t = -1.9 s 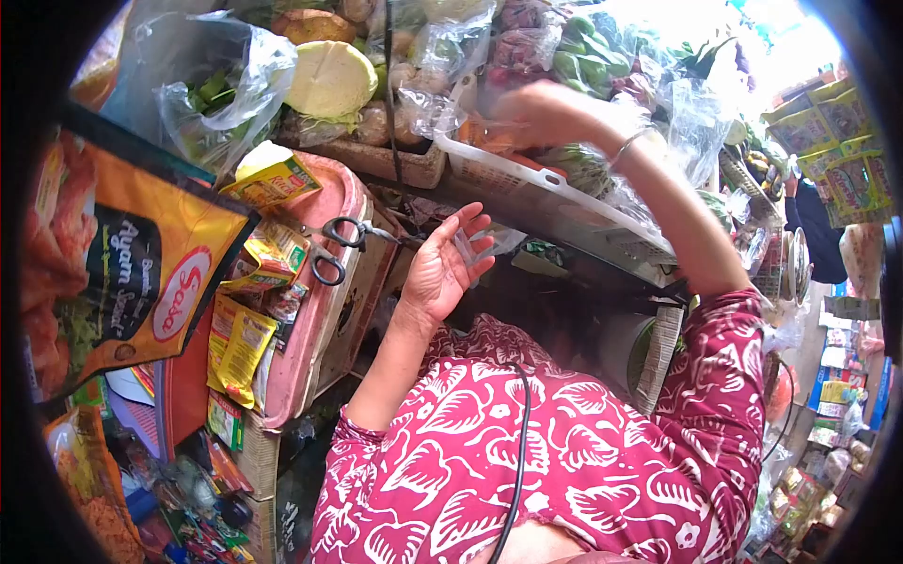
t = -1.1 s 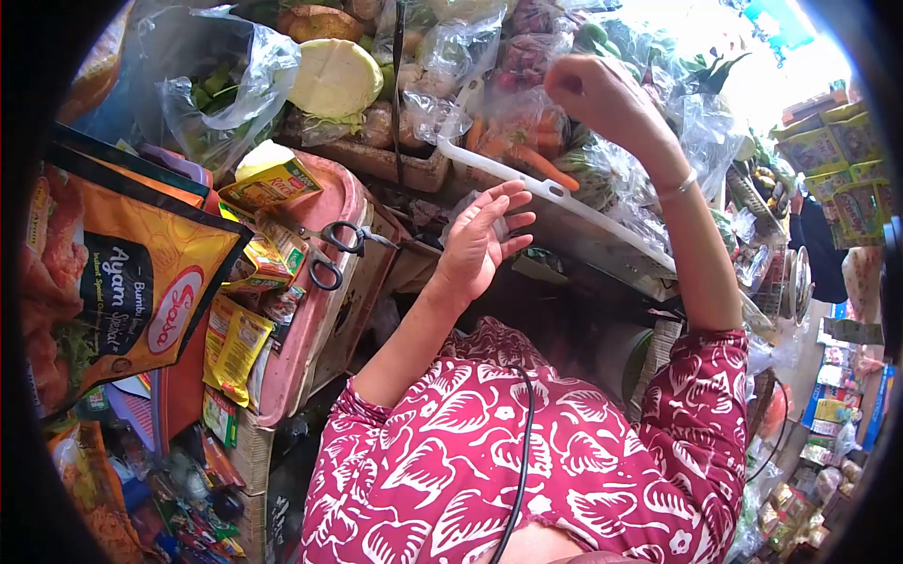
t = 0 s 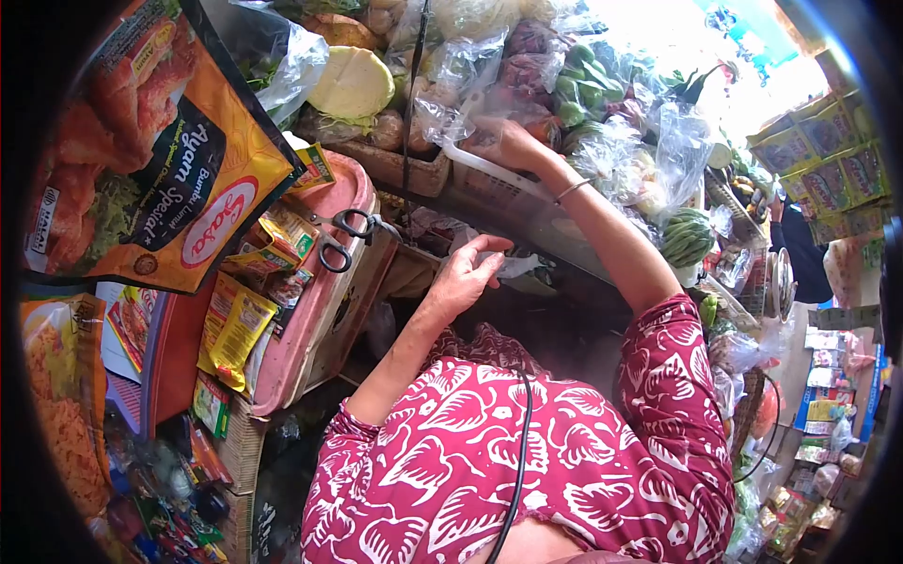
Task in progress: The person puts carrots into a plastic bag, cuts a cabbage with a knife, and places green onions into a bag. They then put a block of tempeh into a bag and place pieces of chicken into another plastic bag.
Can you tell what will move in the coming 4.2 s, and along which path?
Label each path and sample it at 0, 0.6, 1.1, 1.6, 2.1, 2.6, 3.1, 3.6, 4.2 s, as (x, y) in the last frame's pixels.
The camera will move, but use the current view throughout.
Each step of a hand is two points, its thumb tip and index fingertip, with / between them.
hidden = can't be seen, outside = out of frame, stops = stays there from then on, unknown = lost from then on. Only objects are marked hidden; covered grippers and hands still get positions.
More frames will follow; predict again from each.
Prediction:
thin white plastic bag: (505, 264) (493, 262) (514, 257) (523, 265) (542, 268) (520, 308) (497, 316) (472, 307) (525, 292)
orange carrot: hidden (583, 126) (534, 134) (599, 95) (520, 260) (499, 276) (477, 294) (452, 312) hidden
clear bag of carrots: (508, 127) (524, 126) (524, 137) (555, 139) (555, 139) (524, 138) (503, 137) (511, 129) (478, 121)
left hand: (502, 253)/(508, 245) (478, 238)/(486, 228) (514, 227)/(516, 216) (524, 260)/(528, 233) (535, 247)/(545, 179) (511, 290)/(529, 251) (469, 293)/(483, 251) (430, 289)/(444, 246) (553, 314)/(565, 248)
right hand: (471, 147)/(468, 123) (580, 77)/(572, 72) (570, 135)/(557, 105) (603, 107)/(600, 102) (534, 272)/(511, 250) (569, 123)/(560, 114) (513, 113)/(510, 108) (520, 121)/(520, 108) (534, 302)/(531, 292)

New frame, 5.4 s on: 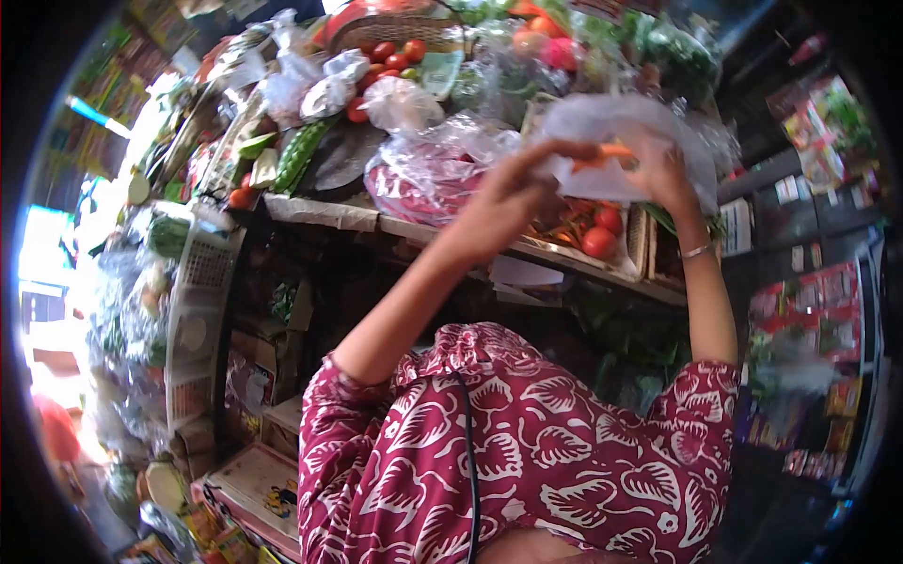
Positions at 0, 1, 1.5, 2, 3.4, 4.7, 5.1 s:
clear bag of green beans: (169, 234) (169, 234) (169, 234) (150, 251) (127, 272) (146, 338) (108, 257)
left hand: (554, 192)/(590, 154) (201, 377)/(195, 367) (146, 354)/(131, 358) (136, 362)/(130, 367) (124, 283)/(138, 258) (162, 355)/(158, 333) (146, 249)/(139, 238)
right hand: (619, 166)/(620, 137) (168, 316)/(165, 314) (135, 297)/(136, 296) (160, 246)/(157, 226) (126, 216)/(126, 214) (113, 237)/(104, 219) (105, 226)/(106, 219)

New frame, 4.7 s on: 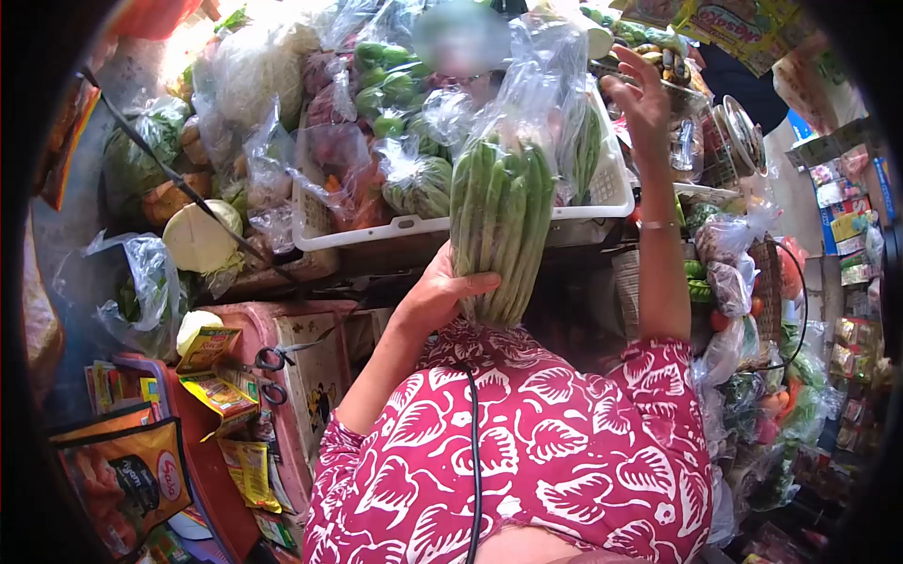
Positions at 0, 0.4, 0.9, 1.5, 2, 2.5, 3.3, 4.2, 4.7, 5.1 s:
thin white plastic bag: hidden hidden hidden hidden hidden hidden hidden (713, 429) (709, 409) (704, 392)
clear bag of green beans: (501, 219) (614, 117) (596, 154) (595, 161) (593, 162) (592, 166) (496, 49) stops
handful of green beans: hidden hidden hidden hidden hidden hidden (717, 78) (741, 340) (723, 409) hidden
left hand: (496, 274)/(506, 231) (621, 176)/(618, 141) (600, 149)/(591, 114) (583, 142)/(581, 118) (581, 141)/(575, 139) (578, 139)/(575, 137) (575, 125)/(580, 95) (734, 339)/(722, 352) (714, 404)/(712, 396) (687, 386)/(710, 372)
right hand: (604, 78)/(618, 47) (658, 98)/(652, 82) (637, 104)/(644, 96) (654, 128)/(642, 126) (604, 119)/(602, 115) (616, 128)/(606, 126) (768, 83)/(763, 68) (730, 435)/(740, 421) (721, 417)/(728, 403) (713, 407)/(716, 401)

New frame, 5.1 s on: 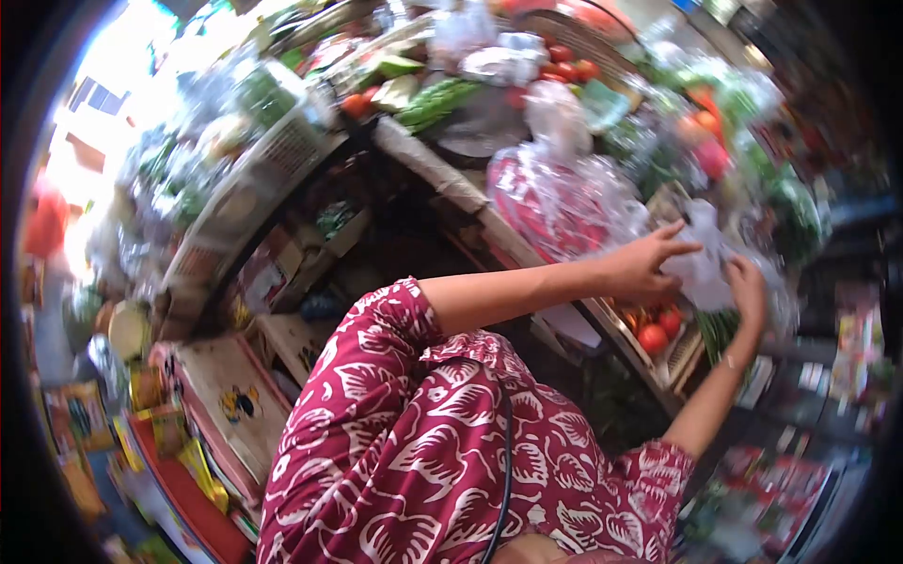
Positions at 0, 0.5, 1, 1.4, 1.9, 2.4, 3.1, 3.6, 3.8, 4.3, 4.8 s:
thin white plastic bag: (705, 261) (635, 208) stops
half cabbage: (128, 331) (128, 331) (128, 331) (132, 336) (103, 271) (200, 165) (366, 111) (359, 107) stops
long kitchen knife: hidden hidden hidden hidden hidden hidden hidden hidden (493, 282) (320, 162) (299, 158)
left hand: (674, 275)/(695, 243) (236, 280)/(235, 268) (178, 320)/(175, 310) (180, 346)/(178, 339) (164, 299)/(157, 291) (189, 215)/(211, 177) (353, 130)/(363, 115) (334, 120)/(351, 122) (329, 127)/(346, 121) (332, 137)/(344, 128) (333, 140)/(343, 130)
right hand: (730, 263)/(729, 252) (362, 188)/(354, 187) (110, 278)/(113, 278) (132, 339)/(119, 317) (94, 256)/(98, 250) (207, 194)/(225, 145) (507, 236)/(516, 231) (571, 283)/(595, 263) (496, 369)/(523, 339) (292, 225)/(334, 199) (284, 198)/(316, 186)

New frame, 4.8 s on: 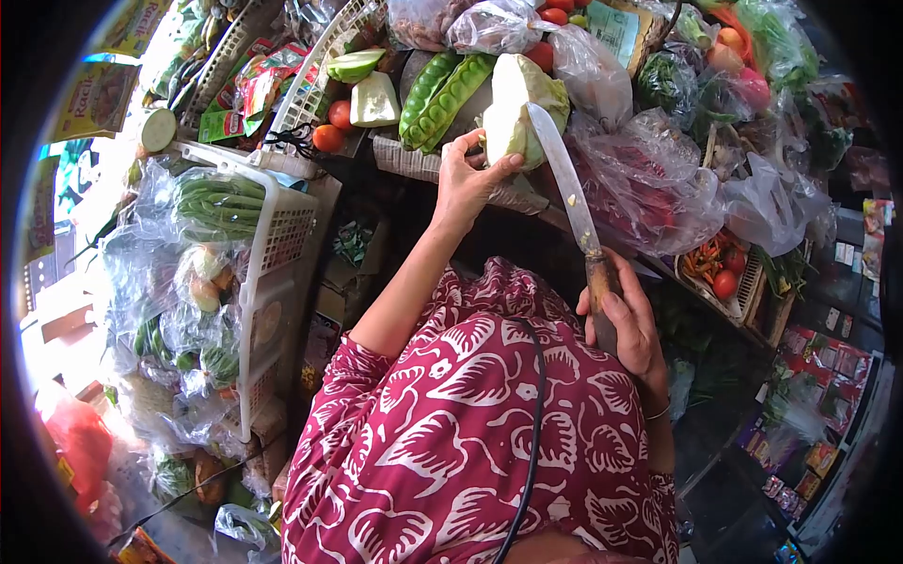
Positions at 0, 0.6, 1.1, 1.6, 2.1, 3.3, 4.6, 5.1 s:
half cabbage: (525, 111) (525, 112) (524, 109) (516, 104) (520, 115) (574, 136) (574, 136) (526, 127)
cabbage wedge: hidden hidden hidden hidden hidden (443, 159) (774, 134) (774, 134)
long kitchen knife: (580, 219) (583, 218) (578, 220) (567, 206) (537, 191) (714, 103) stops
left hand: (517, 155)/(488, 130) (515, 153)/(487, 130) (515, 153)/(485, 127) (519, 152)/(491, 126) (508, 150)/(485, 127) (432, 173)/(446, 159) (724, 248)/(728, 227) (347, 366)/(354, 333)
right hand: (613, 284)/(599, 245) (614, 279)/(601, 241) (603, 272)/(592, 243) (584, 259)/(583, 233) (546, 229)/(552, 215) (519, 170)/(515, 138) (813, 230)/(810, 209) (542, 122)/(551, 91)

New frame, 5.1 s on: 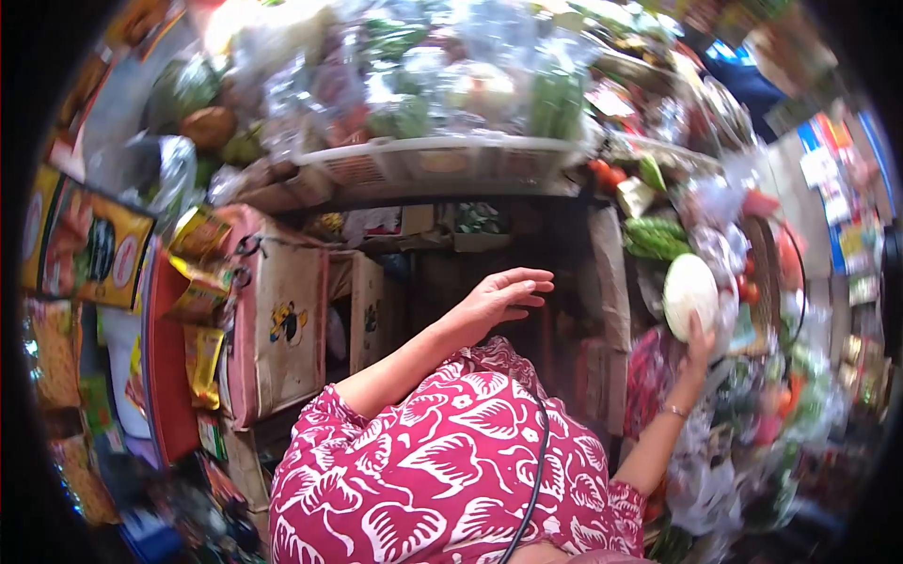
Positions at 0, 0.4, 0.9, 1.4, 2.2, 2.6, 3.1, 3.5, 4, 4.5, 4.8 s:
thin white plastic bag: (701, 486) (701, 486) (701, 486) (701, 486) (758, 461) (749, 453) (749, 453) (749, 453) hidden hidden hidden
half cabbage: (691, 298) (462, 178) (338, 78) (782, 306) hidden hidden hidden hidden hidden hidden hidden
left hand: (533, 276)/(546, 269) (449, 237)/(465, 231) (399, 211)/(418, 202) (659, 285)/(657, 278) (767, 452)/(765, 447) (657, 474)/(649, 472) (605, 431)/(599, 425) (602, 465)/(596, 462) (563, 461)/(576, 447) (512, 474)/(523, 459) (547, 475)/(557, 462)
right hand: (690, 304)/(700, 298) (525, 202)/(514, 189) (346, 108)/(360, 64) (752, 344)/(753, 329) (750, 494)/(759, 496) (608, 502)/(605, 499) (532, 532)/(531, 528) (558, 548)/(559, 546) (549, 497)/(547, 494) (576, 509)/(577, 506) (575, 506)/(577, 504)

